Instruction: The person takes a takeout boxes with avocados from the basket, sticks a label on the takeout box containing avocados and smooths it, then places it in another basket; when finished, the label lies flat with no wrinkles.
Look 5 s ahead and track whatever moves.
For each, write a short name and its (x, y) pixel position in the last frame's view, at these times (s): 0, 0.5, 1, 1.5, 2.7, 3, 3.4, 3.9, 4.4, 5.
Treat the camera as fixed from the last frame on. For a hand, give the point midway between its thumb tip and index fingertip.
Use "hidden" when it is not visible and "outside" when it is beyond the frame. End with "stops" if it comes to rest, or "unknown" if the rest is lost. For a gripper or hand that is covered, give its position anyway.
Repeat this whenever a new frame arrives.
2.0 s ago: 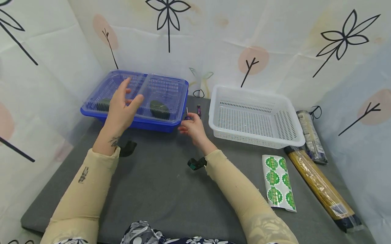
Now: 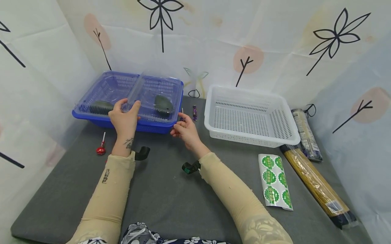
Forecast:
clear takeout box with avocado: (156, 98) (157, 98) (156, 96) (156, 92) (181, 138) (190, 152) (198, 170) (201, 170) stops
left hand: (130, 99) (129, 97) (126, 95) (125, 93) (144, 142) (155, 157) (169, 171) (176, 170) (177, 167) (165, 161)
right hand: (172, 119) (172, 119) (172, 119) (172, 119) (211, 128) (218, 142) (223, 159) (224, 159) (242, 156) (281, 183)

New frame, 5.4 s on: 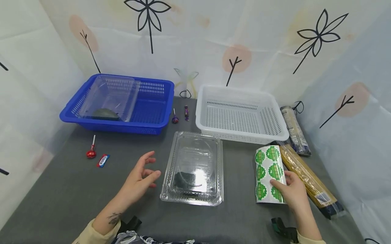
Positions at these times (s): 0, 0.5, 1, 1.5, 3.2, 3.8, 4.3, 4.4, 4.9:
sheet of green labels: (270, 174) (230, 158) (207, 168) (195, 131) (134, 175) stops
round green label sticker: (260, 157) (210, 142) (182, 175) (188, 155) (204, 154) (197, 158) (198, 154) (197, 157) (197, 160)
left hand: (154, 161) (168, 151) (184, 157) (174, 143) (110, 161) (183, 160) (188, 154) (188, 156) (189, 161)
right hand: (272, 175) (237, 159) (215, 162) (198, 148) (210, 160) (203, 161) (201, 158) (201, 160) (199, 162)

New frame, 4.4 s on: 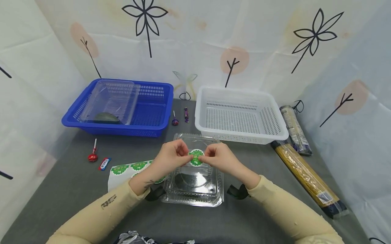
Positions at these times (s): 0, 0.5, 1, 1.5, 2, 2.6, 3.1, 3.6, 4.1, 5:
clear takeout box with avocado: (194, 170) (194, 170) (194, 170) (194, 170) (194, 170) (194, 170) (194, 170) (194, 170) (195, 171) (204, 173)
round green label sticker: (196, 157) (196, 160) (194, 162) (195, 162) (195, 162) (195, 162) (195, 162) (195, 162) (196, 163) (206, 161)
left hand: (187, 157) (188, 162) (190, 166) (186, 170) (187, 172) (185, 175) (167, 165) (173, 174) (173, 174) (177, 172)
right hand: (200, 160) (198, 163) (192, 165) (197, 171) (200, 171) (214, 162) (286, 138) (282, 132) stops

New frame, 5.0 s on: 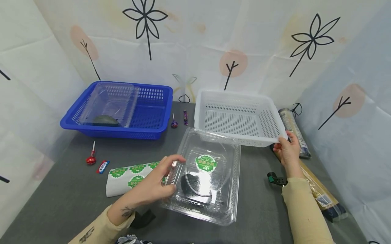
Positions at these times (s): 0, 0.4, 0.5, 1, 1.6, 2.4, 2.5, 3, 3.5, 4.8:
clear takeout box with avocado: (204, 175) (220, 154) (227, 146) (252, 115) (253, 114) (254, 119) (254, 120) stops
round green label sticker: (206, 163) (222, 142) (227, 136) (250, 104) (253, 102) (255, 109) (255, 110) (252, 113) stops
left hand: (176, 174) (193, 153) (200, 147) (230, 113) (239, 107) (243, 111) (242, 113) (240, 118) (243, 110) (167, 127)

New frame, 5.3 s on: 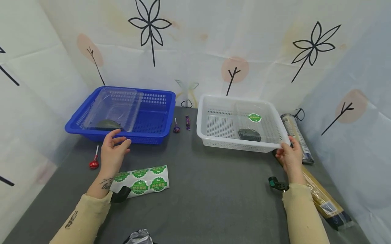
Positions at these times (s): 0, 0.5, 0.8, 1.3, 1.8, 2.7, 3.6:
left hand: (121, 134) (100, 131) stops
right hand: (282, 140) (281, 140) (281, 140) (271, 132) (183, 118) (117, 110) unknown

